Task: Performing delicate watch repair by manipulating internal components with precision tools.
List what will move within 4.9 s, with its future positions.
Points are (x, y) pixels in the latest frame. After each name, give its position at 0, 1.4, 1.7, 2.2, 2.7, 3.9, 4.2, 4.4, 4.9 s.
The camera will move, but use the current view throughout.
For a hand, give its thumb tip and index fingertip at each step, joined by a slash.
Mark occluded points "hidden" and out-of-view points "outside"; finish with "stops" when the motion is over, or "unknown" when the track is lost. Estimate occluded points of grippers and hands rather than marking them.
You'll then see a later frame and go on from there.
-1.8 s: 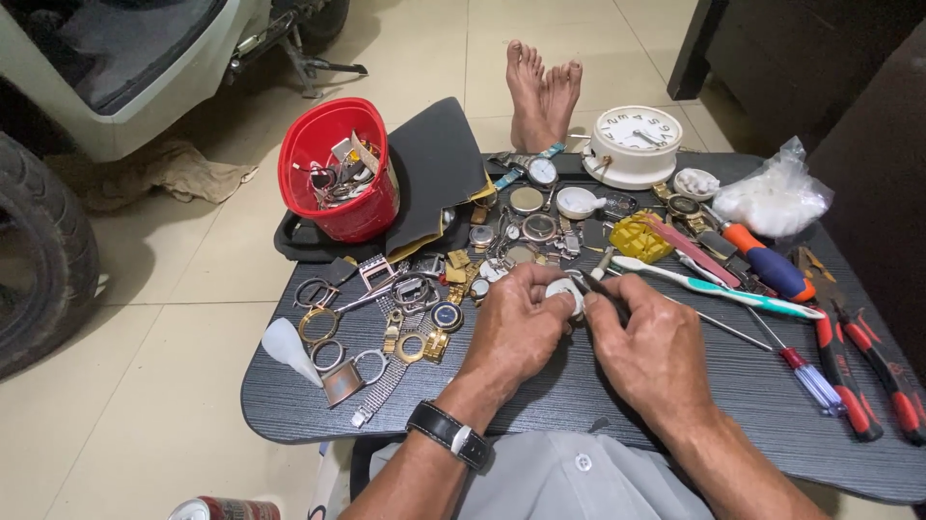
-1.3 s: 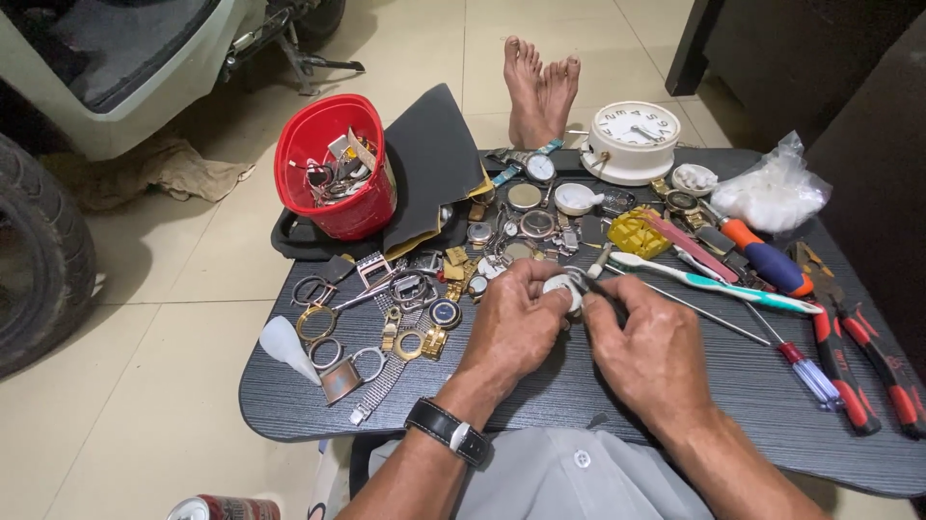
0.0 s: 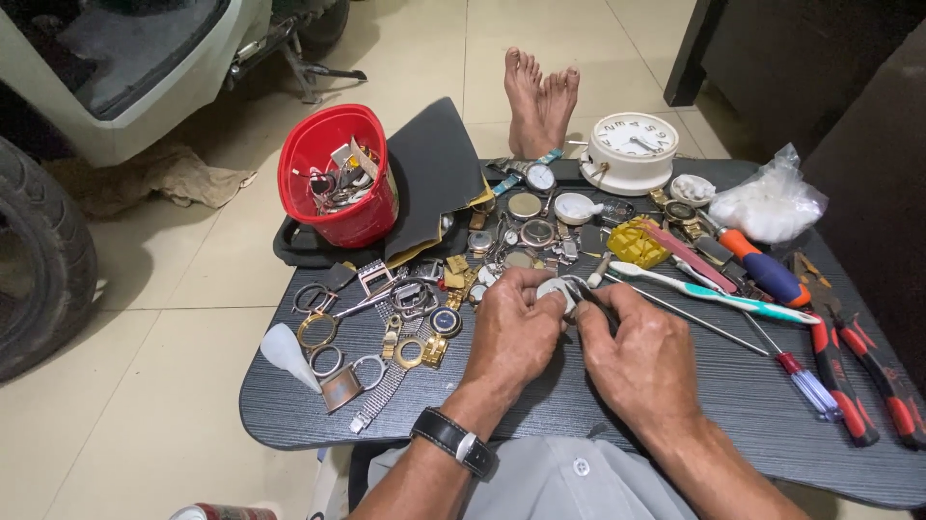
black tweezers: (587, 293) (591, 295) (591, 293) (592, 293) (592, 292) (591, 298) (608, 289) (586, 297) (586, 295)
right hand: (590, 311)/(587, 310) (589, 310)/(588, 304) (592, 305)/(590, 301) (592, 306)/(590, 303) (589, 309)/(582, 299) (589, 316)/(590, 297) (596, 304)/(603, 284) (598, 316)/(600, 296) (591, 317)/(590, 297)

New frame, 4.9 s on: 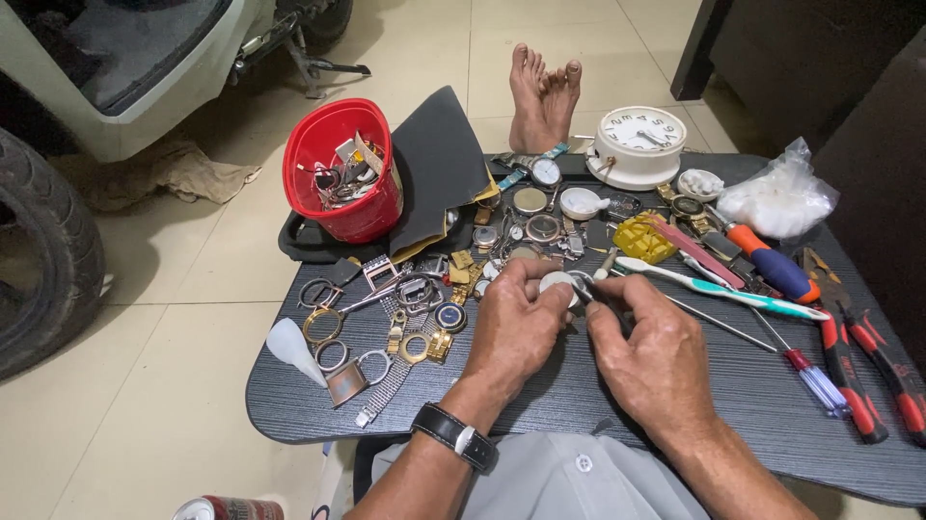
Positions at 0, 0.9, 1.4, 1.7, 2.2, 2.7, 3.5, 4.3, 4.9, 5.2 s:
black tweezers: (592, 292) (591, 294) (591, 293) (594, 292) (593, 292) (591, 293) (610, 283) (593, 291) stops
right hand: (597, 314)/(596, 294) (595, 314)/(594, 299) (594, 311)/(589, 295) (596, 307)/(593, 293) (599, 307)/(595, 296) (597, 314)/(600, 301) (610, 303)/(615, 291) (599, 309)/(599, 297) (592, 313)/(588, 300) (593, 314)/(592, 300)

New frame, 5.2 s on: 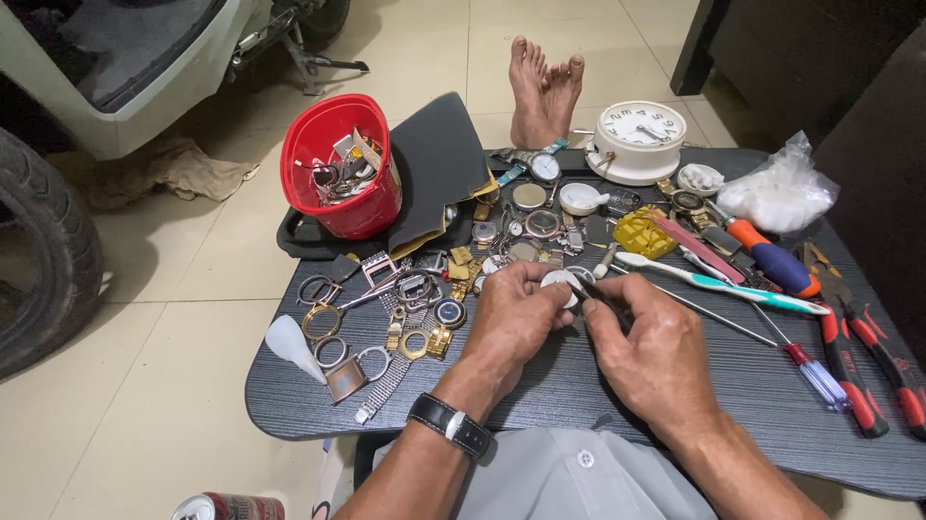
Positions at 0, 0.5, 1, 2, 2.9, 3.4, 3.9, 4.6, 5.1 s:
black tweezers: (592, 290) (592, 284) (593, 285) (596, 289) (595, 286) (617, 272) (595, 283) (590, 287) (591, 290)
right hand: (592, 310)/(591, 295) (597, 306)/(594, 291) (597, 307)/(599, 292) (601, 311)/(601, 299) (594, 305)/(594, 289) (615, 290)/(624, 274) (602, 306)/(604, 291) (597, 303)/(598, 290) (605, 308)/(604, 294)

